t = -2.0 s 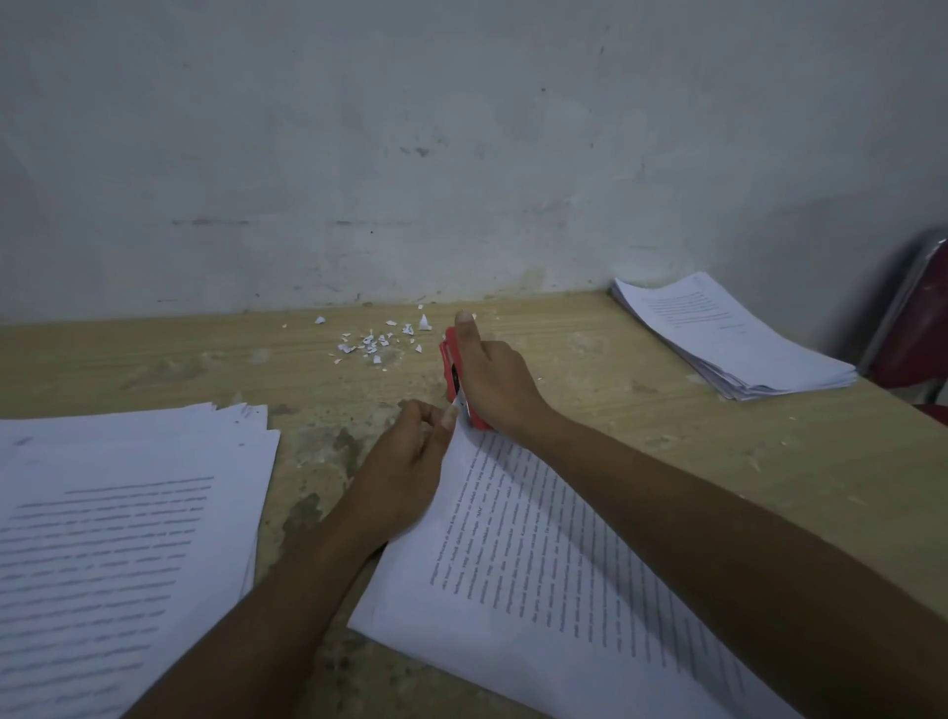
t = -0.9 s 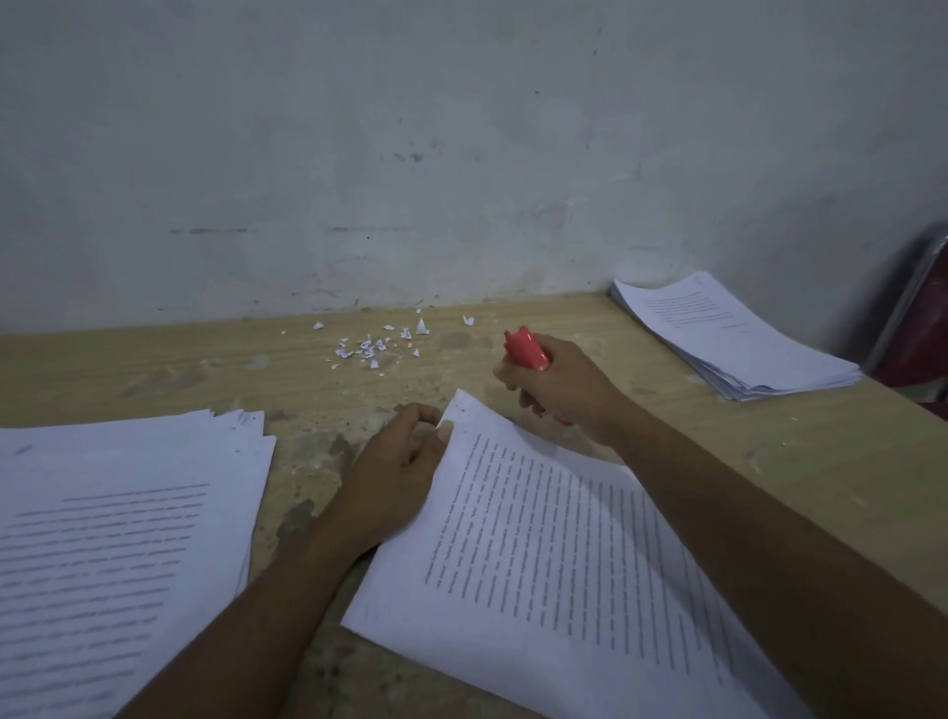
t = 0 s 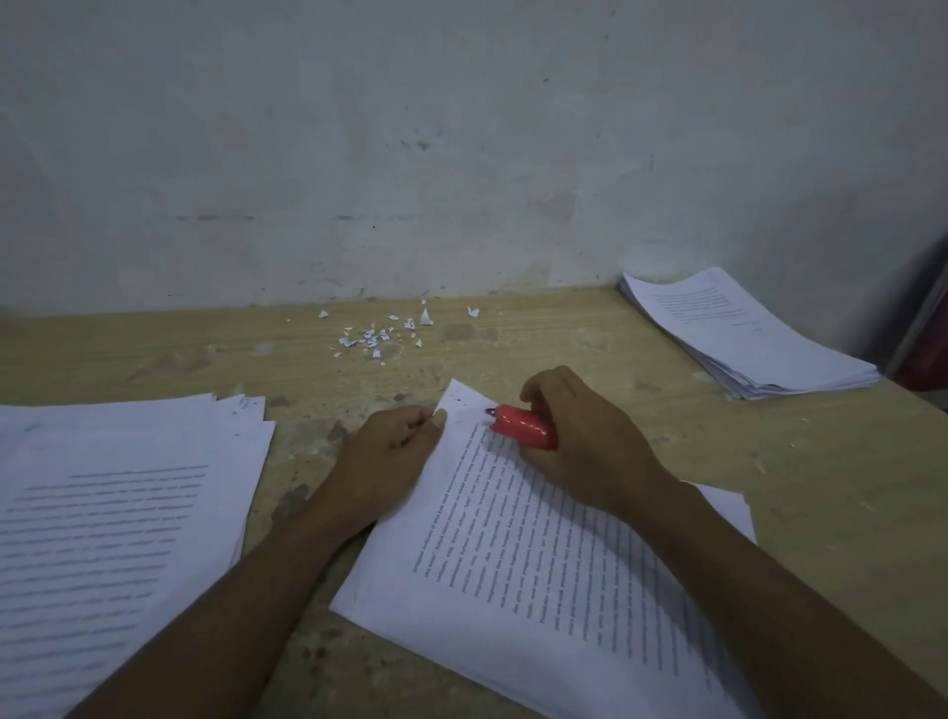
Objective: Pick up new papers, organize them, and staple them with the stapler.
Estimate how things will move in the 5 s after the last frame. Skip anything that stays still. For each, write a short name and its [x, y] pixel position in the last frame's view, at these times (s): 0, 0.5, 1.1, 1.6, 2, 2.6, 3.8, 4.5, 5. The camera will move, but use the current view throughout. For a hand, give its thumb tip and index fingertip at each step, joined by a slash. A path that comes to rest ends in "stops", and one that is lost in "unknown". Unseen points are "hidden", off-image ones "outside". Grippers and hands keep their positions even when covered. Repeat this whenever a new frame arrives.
red stapler: [527, 427] [507, 432] [497, 437] [487, 434] [489, 433] [492, 431] [548, 397] [539, 393] [539, 393]
left hand: [444, 413]/[457, 441] [457, 408]/[473, 432] [451, 410]/[463, 441] [454, 408]/[449, 447] [452, 412]/[441, 455] [452, 397]/[452, 430] [448, 408]/[468, 435] [450, 407]/[453, 445] [455, 410]/[462, 447]
right hand: [513, 441]/[518, 396] [489, 438]/[505, 449] [476, 438]/[503, 466] [466, 433]/[491, 456] [463, 429]/[485, 463] [461, 431]/[479, 457] [536, 408]/[540, 377] [453, 419]/[447, 417] [474, 424]/[469, 431]

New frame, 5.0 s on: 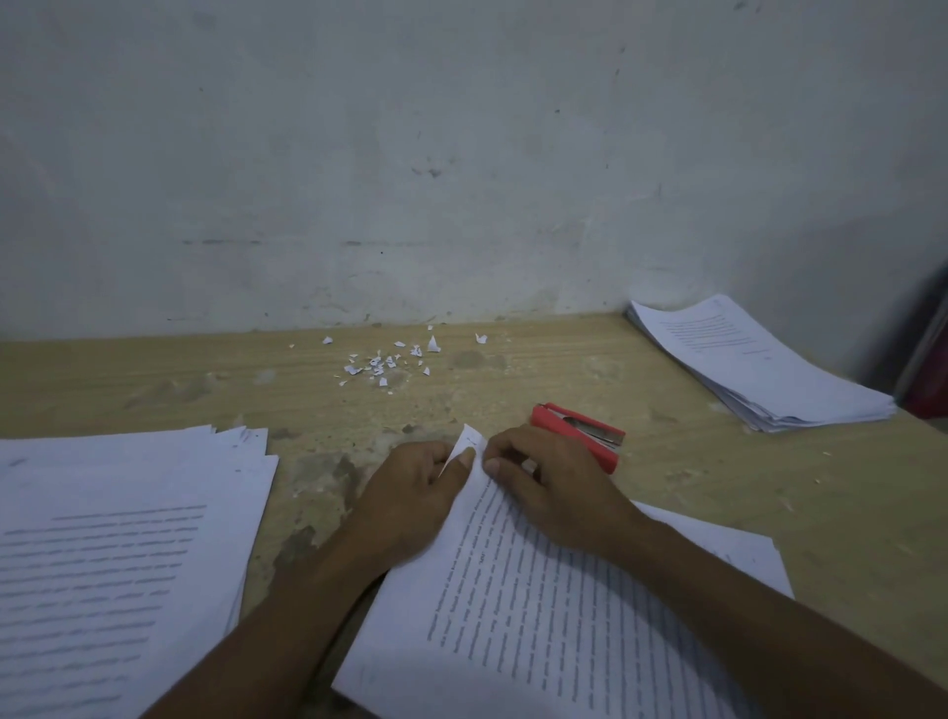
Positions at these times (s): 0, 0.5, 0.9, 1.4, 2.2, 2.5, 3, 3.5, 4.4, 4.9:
red stapler: [579, 436] [579, 436] [579, 436] [579, 436] [529, 386] [481, 399] [461, 388] [494, 376] [557, 384] [568, 391]
set of printed white papers: [566, 608] [576, 592] [561, 582] [579, 585] [574, 589] [563, 599] [556, 607] [569, 595] [587, 588] [618, 517]
left hand: [471, 445]/[479, 486] [478, 452]/[471, 445] [477, 449]/[478, 434] [466, 461]/[468, 448] [480, 458]/[497, 460] [482, 460]/[497, 477] [481, 463]/[490, 484] [484, 462]/[491, 452] [482, 455]/[485, 443] [543, 364]/[538, 360]
right hand: [491, 459]/[486, 467] [463, 350]/[459, 365] [436, 323]/[432, 333] [505, 383]/[537, 386] [531, 322]/[502, 386] [480, 324]/[451, 409] [474, 321]/[451, 406] [510, 329]/[476, 371] [558, 371]/[564, 407] [734, 479]/[727, 485]

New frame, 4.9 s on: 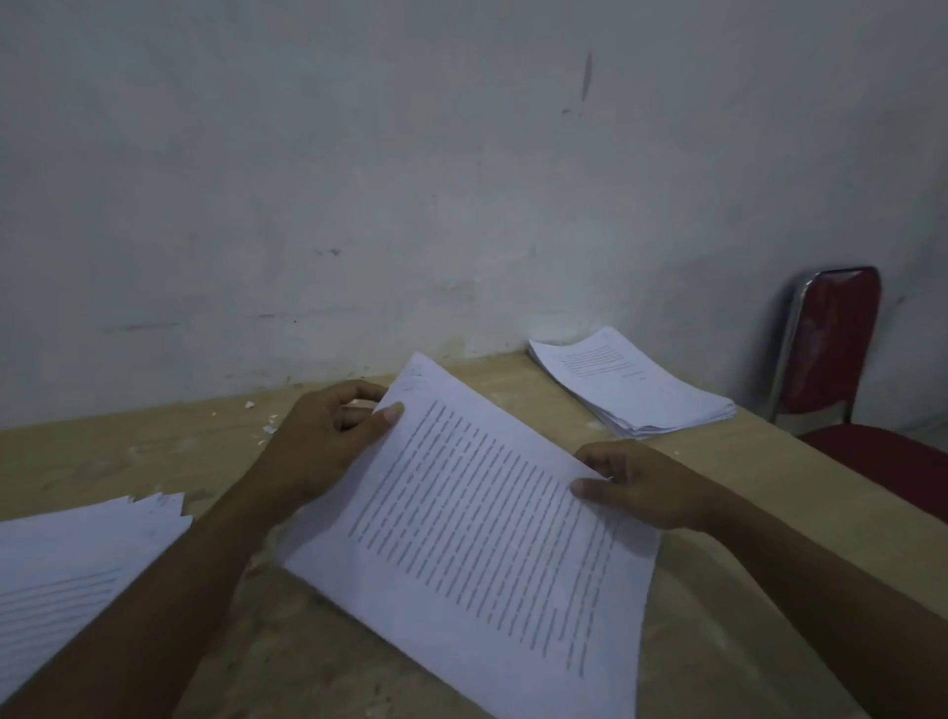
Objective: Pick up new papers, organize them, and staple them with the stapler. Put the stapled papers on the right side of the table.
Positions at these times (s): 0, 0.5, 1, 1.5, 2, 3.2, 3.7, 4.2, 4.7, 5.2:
set of printed white papers: [486, 526] [596, 405] [637, 370] [624, 385] stops
set of printed white papers: [52, 600] [52, 600] [52, 600] [52, 600] [52, 600] [52, 600] outside outside [76, 495] [322, 419]
left hand: [399, 407]/[398, 405] [515, 377]/[506, 381] [606, 386]/[606, 402] [593, 392]/[581, 390] [579, 389]/[572, 388] [49, 579]/[39, 563] outside outside [27, 447]/[56, 430] [266, 409]/[282, 398]
right hand: [569, 481]/[567, 487] [679, 404]/[670, 402] [702, 366]/[699, 375] [670, 374]/[690, 382] [689, 352]/[692, 367] [149, 560]/[179, 562] [89, 582]/[121, 577] [171, 469]/[160, 468] [286, 332]/[264, 352] [444, 369]/[441, 342]

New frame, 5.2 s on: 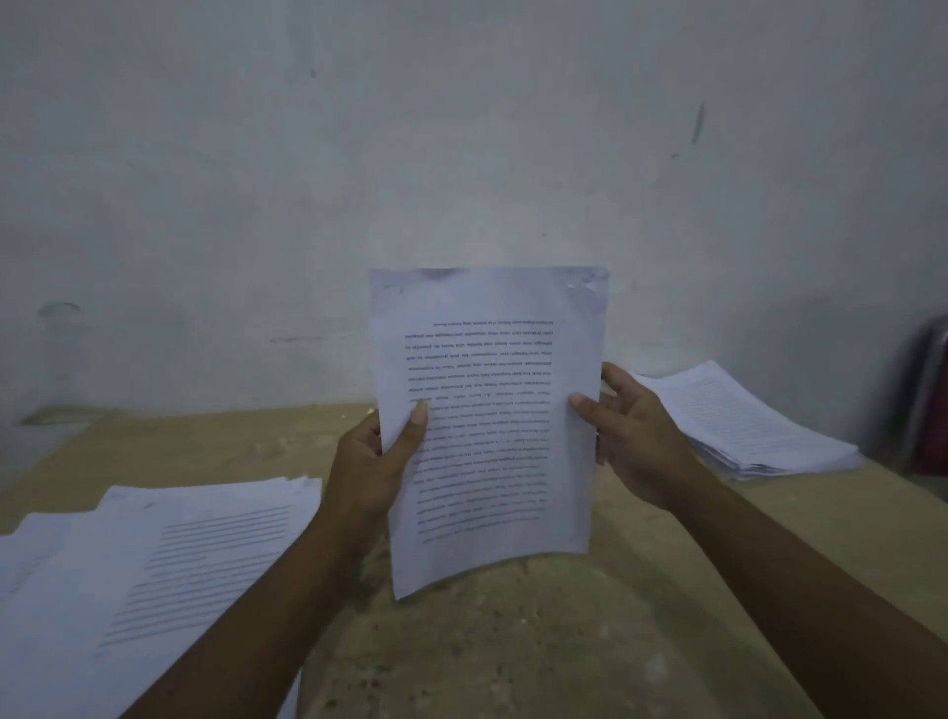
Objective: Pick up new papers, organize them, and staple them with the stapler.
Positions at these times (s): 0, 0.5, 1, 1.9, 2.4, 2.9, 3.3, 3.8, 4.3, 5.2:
red stapler: [574, 451] [574, 451] [574, 451] [574, 451] [550, 444] [510, 444] [479, 456] [470, 450] [470, 449] [566, 452]
set of printed white papers: [486, 422] [489, 436] [536, 519] [580, 629] [581, 631] [580, 630] [575, 635] [572, 636] [577, 635] [584, 625]
left hand: [425, 413]/[433, 405] [452, 456]/[453, 455] [412, 435]/[422, 438] [466, 497]/[457, 533] [463, 494]/[450, 530] [466, 492]/[456, 528] [468, 488]/[457, 524] [468, 488]/[460, 523] [468, 492]/[460, 527] [470, 497]/[477, 502]
right hand: [570, 391]/[564, 367] [569, 452]/[553, 424] [607, 483]/[581, 458] [561, 439]/[572, 440] [536, 441]/[568, 437] [511, 397]/[495, 448] [483, 408]/[475, 472] [478, 416]/[477, 482] [479, 415]/[472, 484] [559, 455]/[575, 437]

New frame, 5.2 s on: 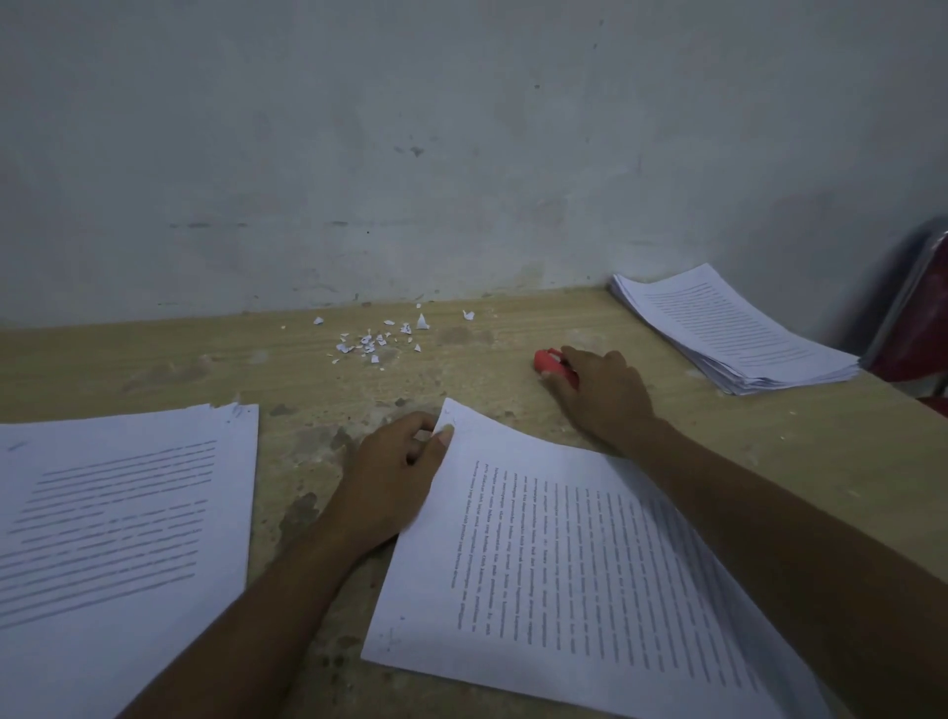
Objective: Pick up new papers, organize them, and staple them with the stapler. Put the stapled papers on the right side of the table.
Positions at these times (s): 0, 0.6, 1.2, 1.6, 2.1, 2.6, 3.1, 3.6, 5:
red stapler: [555, 368] [573, 374] stops
set of printed white papers: [585, 568] [576, 568] [570, 573] [568, 566] [559, 555] [633, 467] [726, 319] [731, 315] [682, 312]
left hand: [447, 426]/[456, 431] [457, 429]/[467, 413] [468, 452]/[464, 443] [469, 442]/[471, 440] [450, 415]/[453, 445] [529, 339]/[530, 353] [706, 348]/[700, 353] [714, 330]/[701, 343] [537, 359]/[530, 353]
right hand: [547, 371]/[564, 350] [510, 420]/[492, 419] [502, 456]/[511, 445] [510, 409]/[511, 437] [536, 432]/[529, 423] [731, 421]/[724, 428] [821, 328]/[804, 331] [812, 307]/[805, 306] [579, 365]/[584, 366]

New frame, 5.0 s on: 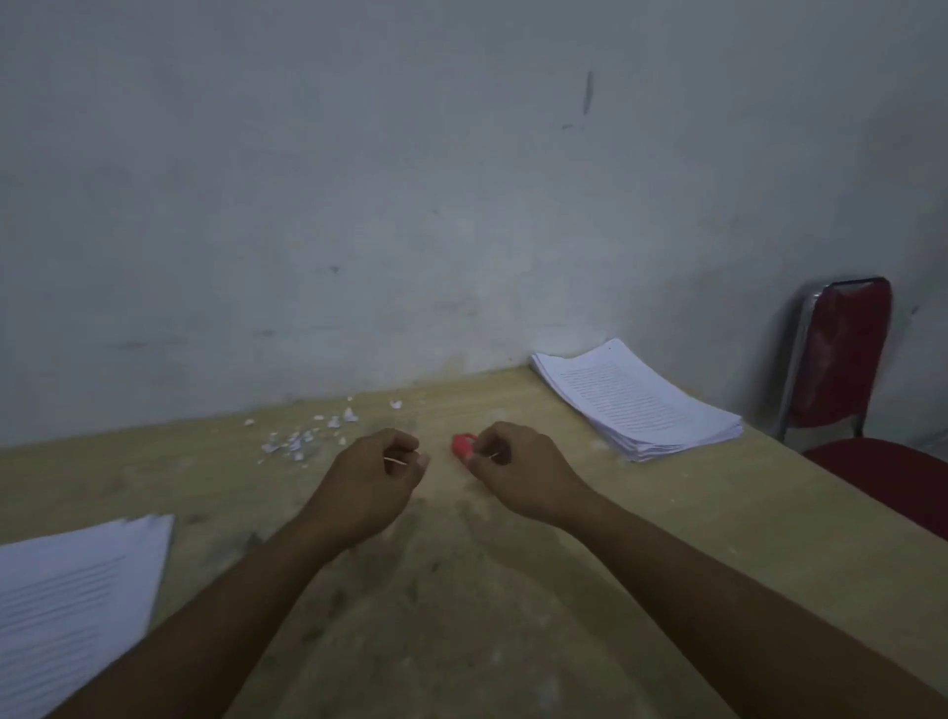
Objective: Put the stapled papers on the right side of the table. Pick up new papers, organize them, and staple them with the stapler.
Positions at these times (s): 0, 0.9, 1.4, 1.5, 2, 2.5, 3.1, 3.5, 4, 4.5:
red stapler: [465, 448] [465, 448] [465, 448] [465, 448] [465, 448] [465, 448] [465, 448] [463, 449] [445, 454] [404, 473]
set of printed white papers: [62, 611] outside outside outside [253, 615] [470, 634] [449, 650] [440, 659] [437, 662] [429, 665]
left hand: [423, 452]/[420, 446] outside outside outside [121, 535]/[139, 531] [326, 487]/[331, 492] [358, 509]/[364, 528] [369, 520]/[356, 547] [371, 520]/[370, 543] [373, 521]/[374, 544]
right hand: [463, 453]/[472, 452] [87, 620]/[130, 622] [93, 597]/[115, 567] [119, 579]/[137, 549] [335, 524]/[341, 496] [495, 539]/[480, 516] [462, 494]/[475, 510] [439, 449]/[482, 434] [436, 409]/[441, 446] [399, 405]/[383, 478]

